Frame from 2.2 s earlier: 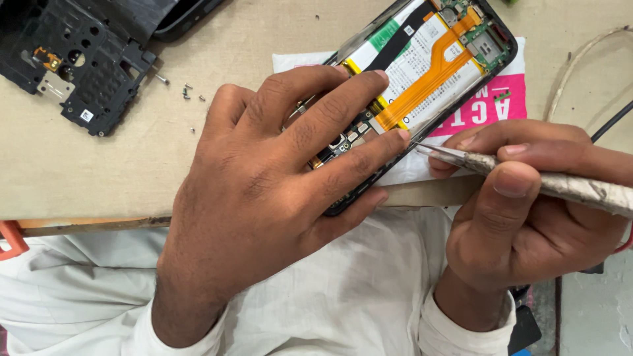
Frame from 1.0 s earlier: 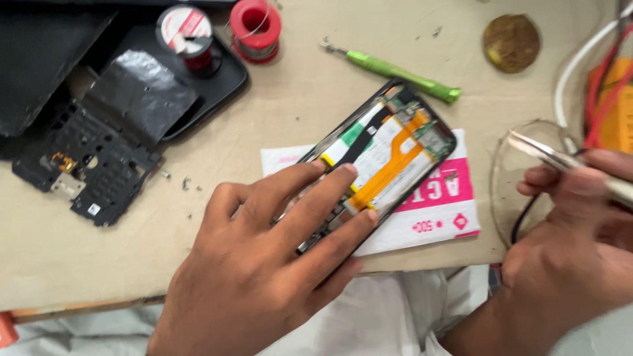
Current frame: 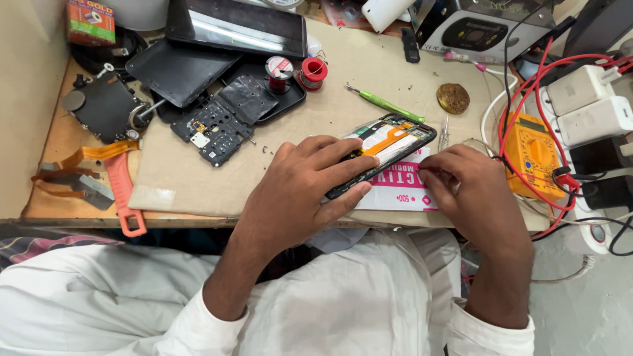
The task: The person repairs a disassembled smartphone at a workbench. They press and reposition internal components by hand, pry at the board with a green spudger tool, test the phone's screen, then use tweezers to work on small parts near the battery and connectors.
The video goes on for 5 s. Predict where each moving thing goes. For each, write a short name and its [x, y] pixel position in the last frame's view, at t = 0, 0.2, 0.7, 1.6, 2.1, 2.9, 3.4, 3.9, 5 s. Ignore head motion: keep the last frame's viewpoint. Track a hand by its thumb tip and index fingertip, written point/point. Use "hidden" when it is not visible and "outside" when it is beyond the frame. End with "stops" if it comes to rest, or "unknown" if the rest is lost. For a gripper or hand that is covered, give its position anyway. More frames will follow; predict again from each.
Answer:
opened smartphone: [371, 153] [370, 155] [370, 157] [368, 158] [366, 160] [361, 162] [366, 158] [368, 159] [359, 159]
small green circuit strip: [413, 170] [410, 172] [401, 178] [391, 177] [392, 180] [391, 188] [389, 191] [386, 191] [368, 197]
left hand: [365, 192]/[370, 163] [364, 193]/[369, 163] [365, 196]/[369, 165] [364, 197]/[368, 166] [361, 199]/[366, 169] [361, 218]/[368, 176] [366, 220]/[374, 181] [368, 216]/[373, 179] [354, 200]/[356, 183]
right hand: [425, 178]/[423, 167] [423, 176]/[425, 171] [400, 185]/[405, 176] [385, 185]/[395, 179] [388, 186]/[394, 178] [390, 197]/[391, 186] [393, 195]/[391, 185] [391, 195]/[392, 186] [372, 200]/[374, 186]

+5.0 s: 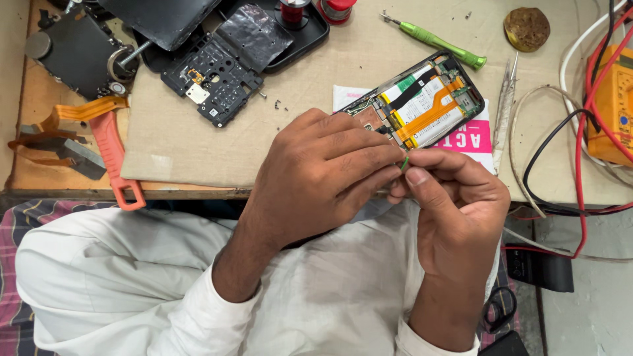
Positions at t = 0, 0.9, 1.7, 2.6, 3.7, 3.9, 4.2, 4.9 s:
small green circuit strip: [405, 163] [404, 159] hidden [443, 178] [450, 150] [439, 146] [434, 145] [432, 143]
left hand: [393, 175]/[397, 153] [393, 171]/[394, 153] [393, 202]/[399, 157] [388, 197]/[393, 161] [398, 186]/[381, 148] stops
right hand: [415, 173]/[418, 154] [410, 165]/[419, 150] [437, 166]/[429, 166] [444, 185]/[451, 171] [449, 155]/[468, 154] [441, 154]/[468, 142] [440, 152]/[469, 142] [438, 149]/[461, 138]

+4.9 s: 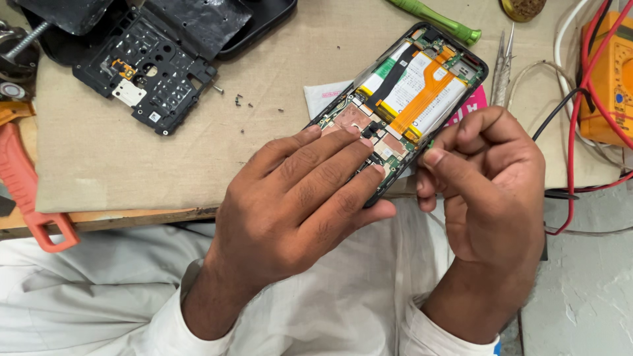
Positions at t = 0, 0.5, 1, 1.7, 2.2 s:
right hand: [438, 153]/[464, 139] [428, 151]/[439, 141] [426, 151]/[435, 141] [426, 160]/[428, 155] [457, 152]/[488, 137]

